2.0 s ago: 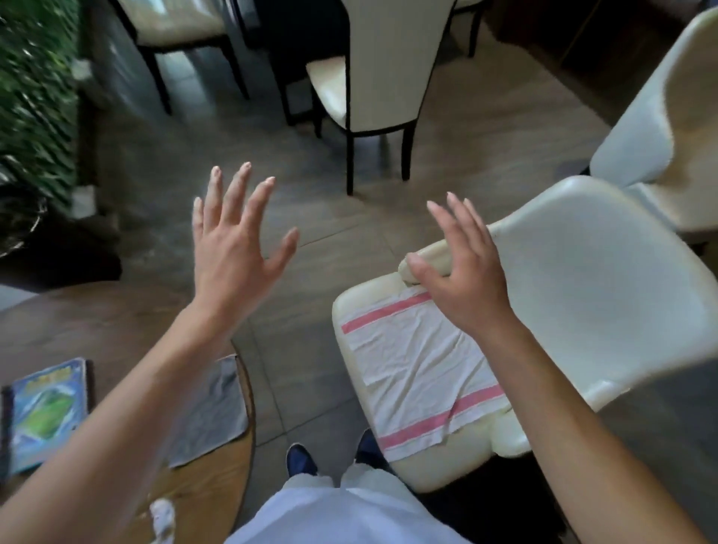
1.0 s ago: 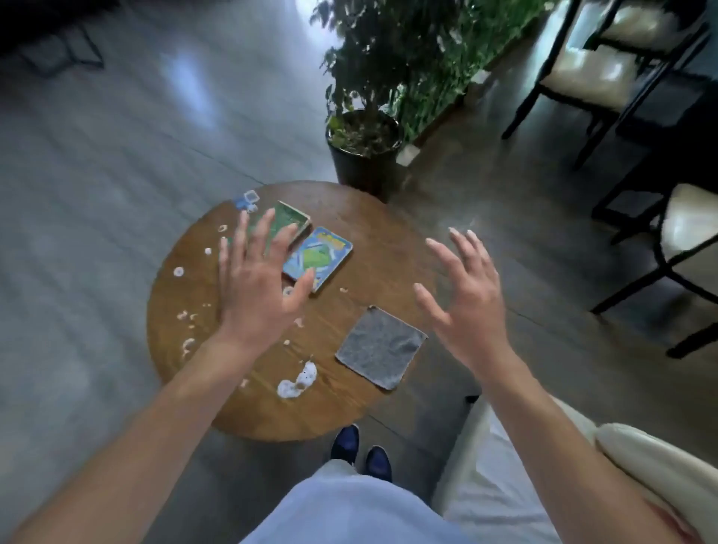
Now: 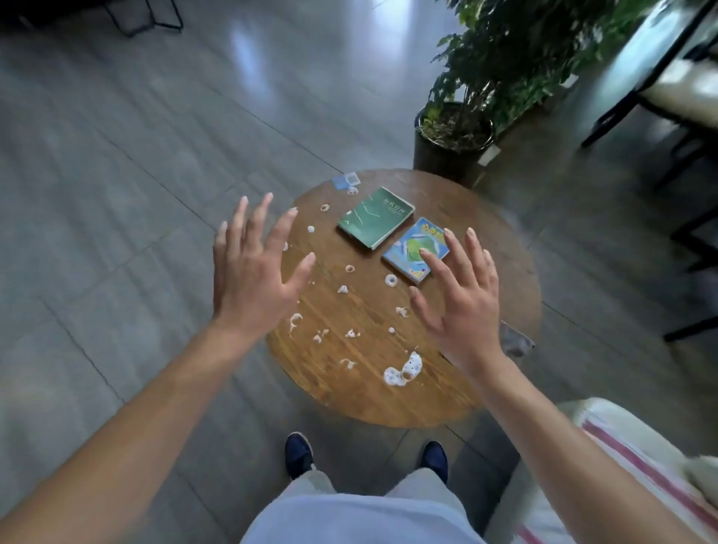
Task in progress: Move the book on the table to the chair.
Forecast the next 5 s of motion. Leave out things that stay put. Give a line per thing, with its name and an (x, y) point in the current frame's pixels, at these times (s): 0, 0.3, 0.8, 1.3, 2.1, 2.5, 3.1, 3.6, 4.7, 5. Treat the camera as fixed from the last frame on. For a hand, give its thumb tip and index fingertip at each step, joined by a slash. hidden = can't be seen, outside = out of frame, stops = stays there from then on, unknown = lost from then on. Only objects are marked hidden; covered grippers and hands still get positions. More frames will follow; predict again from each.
left hand: (308, 252)/(287, 210) (283, 235)/(273, 193) (296, 207)/(292, 172) (297, 185)/(304, 161) (328, 218)/(333, 197) (351, 213)/(355, 197) (367, 206)/(372, 195) (371, 212)/(378, 199) (383, 201)/(384, 198) (374, 202)/(379, 187)
right hand: (416, 282)/(428, 248) (377, 285)/(400, 253) (370, 246)/(394, 220) (350, 223)/(382, 205) (382, 254)/(410, 249) (406, 247)/(431, 243) (419, 234)/(441, 234) (414, 240)/(440, 239) (421, 243)/(447, 245) (420, 245)/(447, 241)

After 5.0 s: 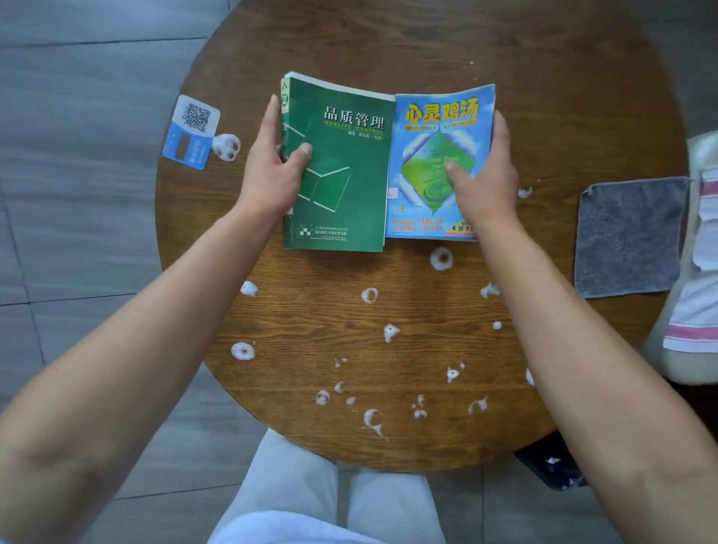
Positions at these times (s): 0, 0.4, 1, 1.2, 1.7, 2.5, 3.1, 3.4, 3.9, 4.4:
green book: (337, 166) (337, 184) (364, 260) (389, 305) outside outside outside outside outside outside
blue book: (440, 166) (447, 180) (507, 278) (559, 329) outside outside outside outside outside outside
left hand: (306, 152)/(275, 101) (301, 157)/(279, 110) (324, 243)/(302, 187) (351, 287)/(328, 221) outside/(412, 461) outside outside outside outside outside
right hand: (451, 167)/(494, 116) (480, 165)/(496, 121) (553, 278)/(570, 237) (621, 335)/(645, 288) outside outside outside outside outside outside

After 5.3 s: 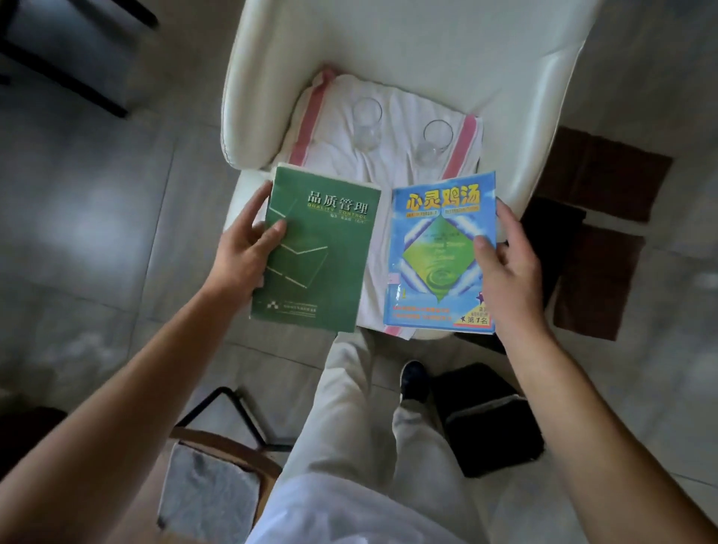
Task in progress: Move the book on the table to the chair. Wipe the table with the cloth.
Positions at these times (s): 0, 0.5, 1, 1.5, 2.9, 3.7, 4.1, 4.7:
green book: (316, 249) (335, 205) (335, 188) (342, 188) (339, 197) stops
blue book: (442, 255) (413, 215) (407, 204) (408, 210) (406, 216) stops
left hand: (283, 225)/(269, 185) (311, 190)/(301, 164) (316, 173)/(308, 151) (325, 176)/(314, 150) (332, 184)/(318, 166) (385, 365)/(320, 276) (313, 537)/(214, 467) outside
right hand: (479, 239)/(492, 203) (440, 208)/(449, 183) (432, 200)/(447, 184) (423, 224)/(441, 197) (445, 222)/(464, 206) (619, 424)/(676, 318) outside/(714, 490) outside

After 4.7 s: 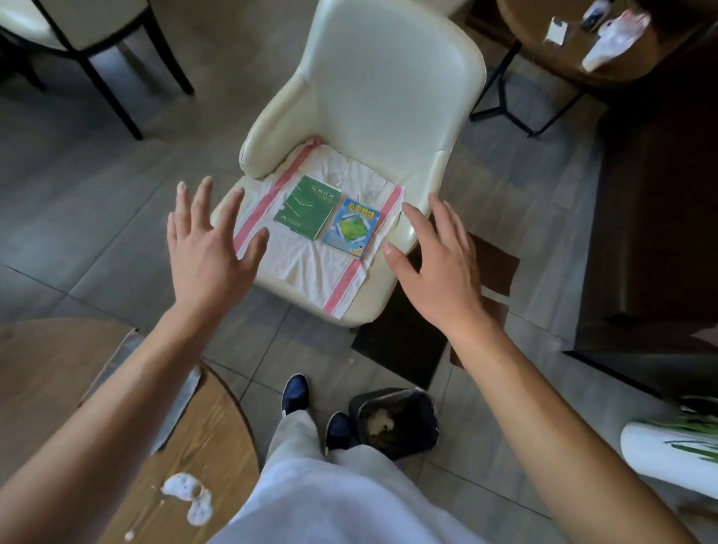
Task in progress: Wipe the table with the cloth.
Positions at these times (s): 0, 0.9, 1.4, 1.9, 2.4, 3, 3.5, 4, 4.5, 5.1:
grey cloth: (151, 393) (151, 393) (151, 393) (151, 393) (151, 393) (151, 393) (151, 393) (151, 393) (159, 393) (34, 445)
left hand: (260, 227)/(232, 188) (204, 519)/(133, 486) outside outside outside outside (57, 459)/(21, 447) (108, 419)/(74, 409) (122, 420)/(117, 407) (2, 510)/outside
right hand: (389, 242)/(408, 205) (393, 418)/(394, 353) outside outside outside (84, 494)/(74, 448) (106, 402)/(99, 365) (125, 378)/(116, 347) (137, 370)/(135, 358) (32, 435)/(44, 429)

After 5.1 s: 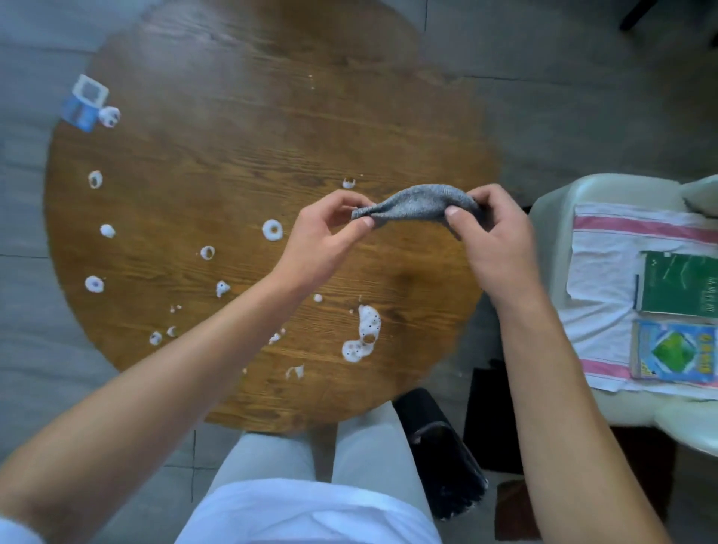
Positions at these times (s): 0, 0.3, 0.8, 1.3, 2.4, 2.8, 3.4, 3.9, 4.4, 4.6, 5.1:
grey cloth: (417, 204) (328, 248) outside outside (225, 483) (257, 371) (364, 234) (375, 157) (361, 168) (341, 146) (343, 293)
left hand: (369, 223)/(373, 212) (245, 244)/(249, 194) outside unknown
right hand: (450, 209)/(457, 216) (364, 231)/(354, 216) outside unknown

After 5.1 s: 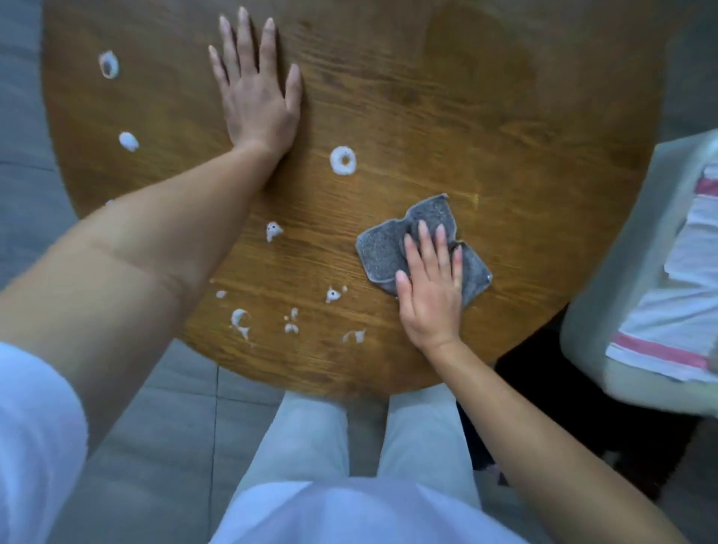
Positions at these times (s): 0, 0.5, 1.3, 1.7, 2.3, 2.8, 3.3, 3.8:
grey cloth: (423, 252) (440, 123) (457, 178) (439, 304) (462, 258) (390, 274) (359, 335) (474, 227)
left hand: (292, 65)/(263, 19) (291, 73)/(265, 24) (308, 82)/(294, 37) (316, 96)/(308, 52) (315, 95)/(307, 53) (316, 96)/(308, 55) (317, 95)/(309, 54) (309, 98)/(303, 53)
right hand: (402, 268)/(410, 233) (415, 133)/(426, 91) (433, 189)/(452, 150) (420, 303)/(451, 283) (445, 259)/(473, 235) (371, 276)/(389, 247) (342, 340)/(360, 312) (451, 221)/(495, 201)

